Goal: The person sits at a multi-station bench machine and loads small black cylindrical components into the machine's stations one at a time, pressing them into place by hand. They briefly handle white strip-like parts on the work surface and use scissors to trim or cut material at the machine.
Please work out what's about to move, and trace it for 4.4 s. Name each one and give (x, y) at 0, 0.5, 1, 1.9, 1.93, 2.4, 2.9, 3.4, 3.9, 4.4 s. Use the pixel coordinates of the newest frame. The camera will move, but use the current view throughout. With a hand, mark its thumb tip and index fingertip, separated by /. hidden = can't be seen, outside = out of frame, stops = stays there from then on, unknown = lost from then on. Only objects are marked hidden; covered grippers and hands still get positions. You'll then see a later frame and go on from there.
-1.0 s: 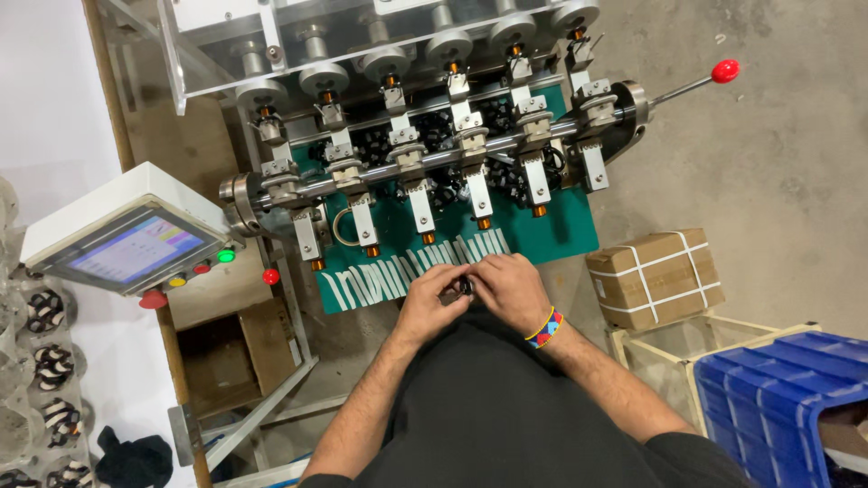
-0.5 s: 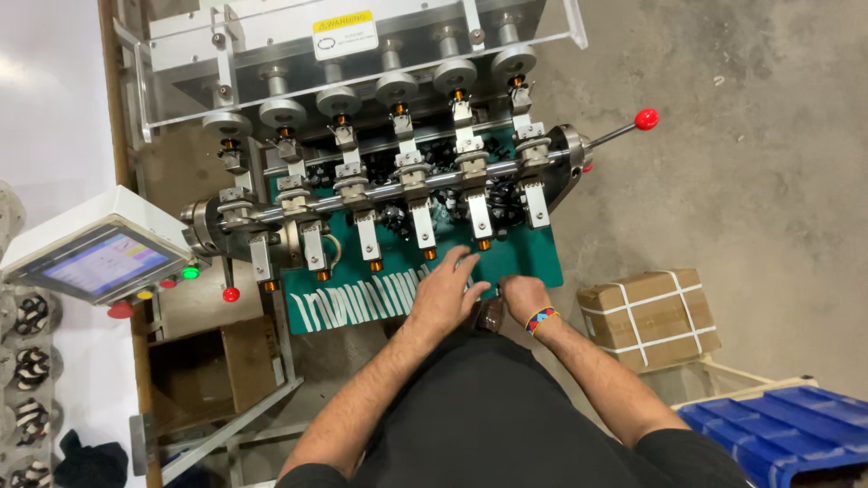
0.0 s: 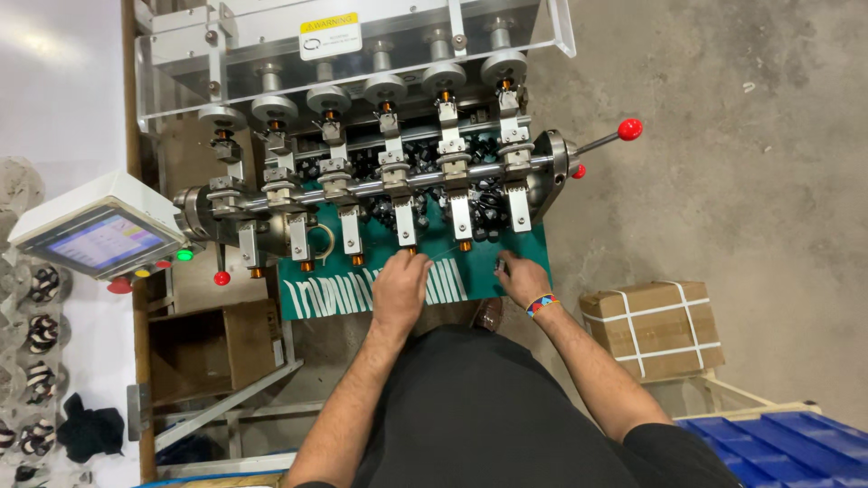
small black bobbin with copper coil: (465, 245) (466, 245) (380, 311) (383, 287) (383, 286) (395, 299) (384, 288) (358, 289) (349, 316) (381, 304)
white tape strip: (458, 279) (458, 279) (458, 279) (458, 279) (458, 279) (458, 279) (403, 311) (392, 299) (363, 317) (399, 300)
left hand: (431, 262)/(427, 259) (466, 275)/(467, 270) (385, 319)/(389, 298) (391, 296)/(394, 275) (392, 296)/(393, 275) (400, 311)/(396, 290) (398, 302)/(386, 268) (379, 302)/(377, 278) (353, 311)/(376, 307) (389, 319)/(392, 285)
right hand: (494, 270)/(498, 254) (469, 240)/(461, 256) (408, 289)/(412, 321) (389, 322)/(394, 329) (392, 321)/(397, 327) (455, 262)/(453, 248) (412, 307)/(411, 296) (403, 323)/(405, 323) (372, 310)/(371, 303) (407, 302)/(407, 290)

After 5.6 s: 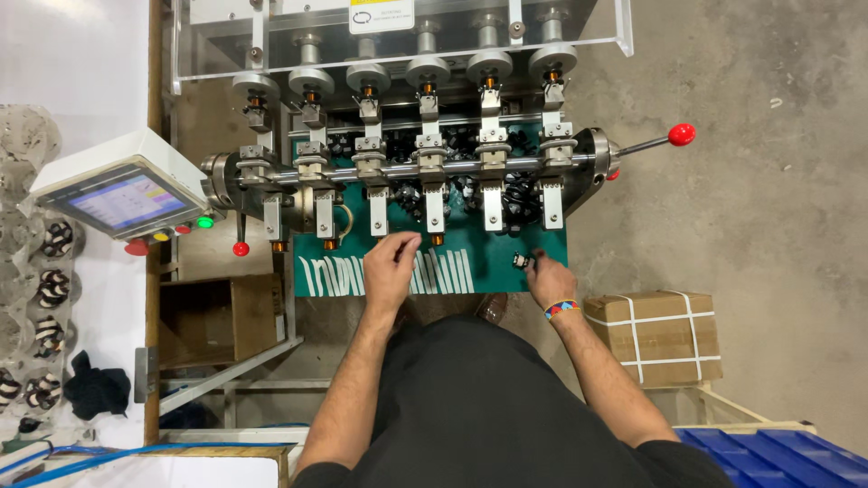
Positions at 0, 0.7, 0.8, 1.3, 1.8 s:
small black bobbin with copper coil: (437, 240) (437, 240) (437, 242) (393, 287) (436, 275)
left hand: (417, 238)/(418, 235) (410, 280)/(413, 266) (403, 280)/(406, 270) (401, 303)/(412, 276) (442, 289)/(445, 262)
right hand: (522, 265)/(530, 252) (452, 247)/(448, 259) (457, 245)/(449, 256) (439, 275)/(439, 302) (463, 266)/(457, 294)

